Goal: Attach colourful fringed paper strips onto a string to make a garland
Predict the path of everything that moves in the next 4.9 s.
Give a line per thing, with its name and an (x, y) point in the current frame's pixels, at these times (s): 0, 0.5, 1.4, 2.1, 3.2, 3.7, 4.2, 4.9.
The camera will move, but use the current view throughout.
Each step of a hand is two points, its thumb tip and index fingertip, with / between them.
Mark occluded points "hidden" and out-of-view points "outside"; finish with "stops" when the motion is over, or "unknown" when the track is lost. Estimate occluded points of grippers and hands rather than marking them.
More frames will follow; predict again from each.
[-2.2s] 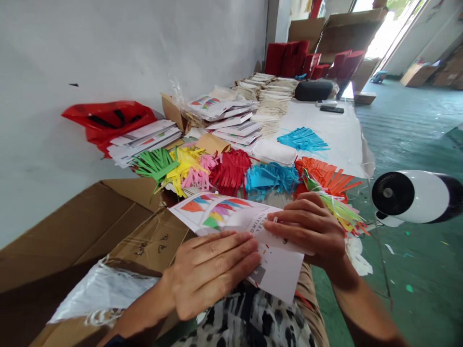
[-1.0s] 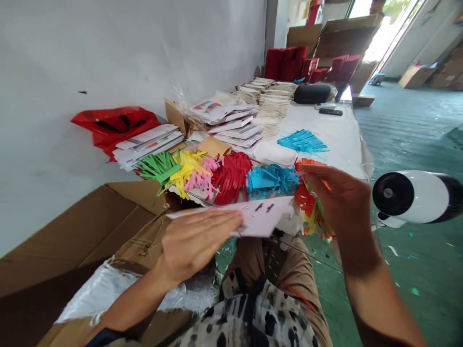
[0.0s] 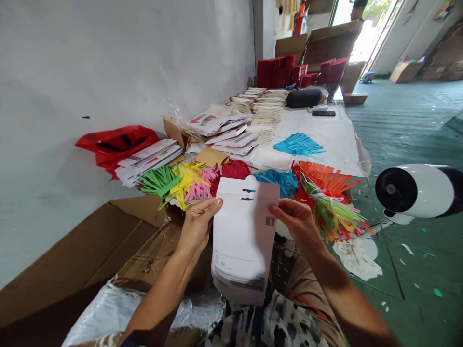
white printed garland packet: (245, 239) (259, 281) (260, 289) (258, 282) (246, 290) (244, 290) (247, 287) (251, 289)
left hand: (224, 202)/(225, 202) (242, 220)/(247, 209) (241, 230)/(249, 227) (245, 225)/(244, 210) (245, 262)/(248, 243) (244, 262)/(246, 249) (244, 261)/(247, 250) (249, 273)/(253, 254)
right hand: (270, 209)/(268, 209) (279, 225)/(272, 213) (284, 231)/(273, 230) (266, 228)/(263, 219) (251, 243)/(248, 238) (250, 250)/(254, 248) (248, 248)/(258, 251) (252, 250)/(266, 250)

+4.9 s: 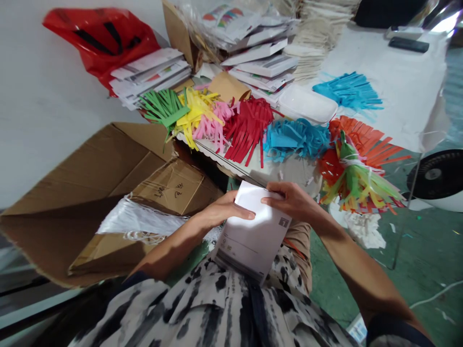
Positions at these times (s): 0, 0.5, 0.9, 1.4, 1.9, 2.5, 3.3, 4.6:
white printed garland packet: (254, 231) (256, 227) (253, 228) (258, 227) (258, 230) (254, 228) (249, 230) (253, 220)
left hand: (255, 219)/(261, 203) (261, 217)/(265, 202) (258, 216)/(261, 203) (260, 186)/(258, 190) (261, 192)/(258, 192) (260, 211)/(259, 199) (253, 203)/(252, 195) (245, 180)/(243, 186)
right hand: (262, 200)/(276, 203) (267, 199)/(275, 203) (269, 197)/(270, 201) (271, 199)/(276, 204) (266, 199)/(282, 206) (264, 197)/(278, 204) (261, 204)/(266, 205) (261, 195)/(259, 186)

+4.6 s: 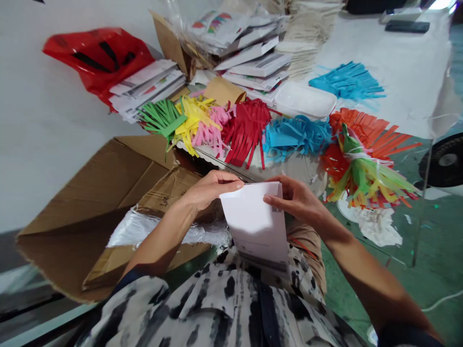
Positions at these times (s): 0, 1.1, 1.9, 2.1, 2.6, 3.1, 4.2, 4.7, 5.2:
white printed garland packet: (258, 225) (269, 222) (262, 232) (264, 237) (257, 245) (246, 256) (248, 266) (247, 264) (245, 262)
left hand: (246, 185)/(245, 190) (247, 191)/(247, 189) (245, 190)/(250, 181) (243, 195)/(249, 191) (241, 204)/(241, 184) (238, 217)/(239, 188) (253, 254)/(255, 221) (251, 250)/(254, 227) (250, 251)/(253, 231)
right hand: (264, 198)/(261, 189) (281, 180)/(279, 193) (287, 191)/(281, 180) (290, 196)/(279, 191) (279, 205)/(273, 191) (252, 221)/(254, 217) (253, 238)/(260, 236) (255, 229)/(271, 231) (253, 228)/(264, 226)

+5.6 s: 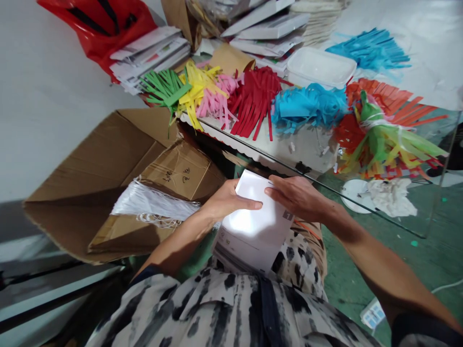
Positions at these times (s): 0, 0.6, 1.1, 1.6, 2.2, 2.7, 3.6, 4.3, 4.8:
white printed garland packet: (254, 222) (255, 223) (253, 225) (253, 224) (253, 220) (257, 211) (261, 210) (263, 210) (264, 193)
left hand: (265, 207)/(265, 191) (263, 208)/(263, 191) (262, 185)/(259, 189) (258, 189)/(255, 188) (253, 172)/(249, 179) (251, 157)/(251, 164) (244, 174)/(241, 178) (241, 176)/(242, 179) (257, 177)/(256, 174)
right hand: (265, 190)/(277, 196) (268, 195)/(277, 198) (267, 197)/(271, 197) (265, 191)/(283, 201) (275, 183)/(274, 195) (276, 165)/(276, 175) (281, 172)/(278, 186) (281, 177)/(278, 185) (279, 178)/(275, 184)

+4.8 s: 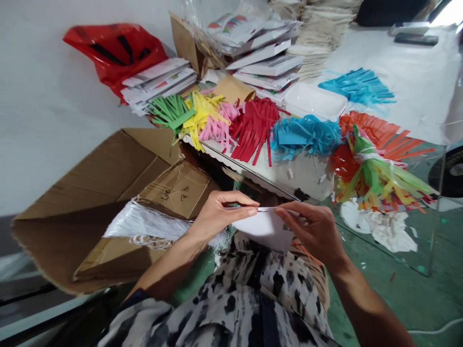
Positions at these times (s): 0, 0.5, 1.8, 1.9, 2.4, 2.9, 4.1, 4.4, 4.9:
white printed garland packet: (264, 227) (261, 225) (262, 236) (259, 235) (267, 220) (285, 186) (292, 149) (293, 153) (293, 153)
tan folded paper sheet: (234, 89) (234, 89) (234, 89) (234, 89) (234, 89) (234, 89) (234, 89) (234, 89) (216, 43)
left hand: (257, 211)/(256, 206) (263, 204)/(263, 206) (249, 195)/(250, 196) (246, 191)/(243, 201) (254, 174)/(250, 182) (276, 135)/(266, 150) (285, 122)/(291, 114) (224, 73)/(232, 79) (192, 42)/(182, 36)
right hand: (278, 212)/(274, 215) (273, 213)/(269, 208) (286, 199)/(282, 200) (287, 200)/(280, 196) (298, 197)/(290, 196) (314, 171)/(306, 179) (315, 110)/(324, 113) (252, 68)/(256, 82) (225, 37)/(224, 48)

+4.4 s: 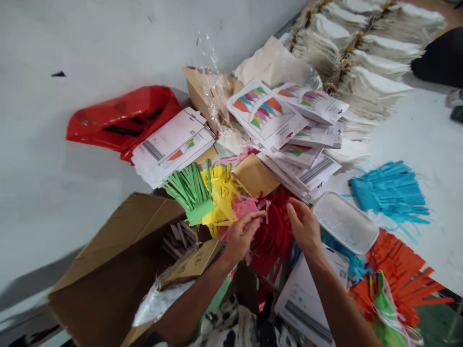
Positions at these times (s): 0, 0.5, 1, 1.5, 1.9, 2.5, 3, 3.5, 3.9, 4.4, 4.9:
tan folded paper sheet: (256, 175) (252, 169) (289, 229) (316, 260) (337, 286) (290, 285) (196, 332) outside outside outside outside
left hand: (261, 221)/(267, 216) (230, 193)/(216, 170) (273, 222)/(259, 208) (314, 261)/(291, 247) (337, 274)/(307, 262) (290, 299)/(274, 264) outside unknown
right hand: (290, 206)/(289, 202) (268, 193)/(264, 197) (357, 286)/(344, 285) (412, 307)/(394, 301) (457, 331)/(440, 328) (364, 285)/(343, 273) (259, 321)/(251, 284) unknown

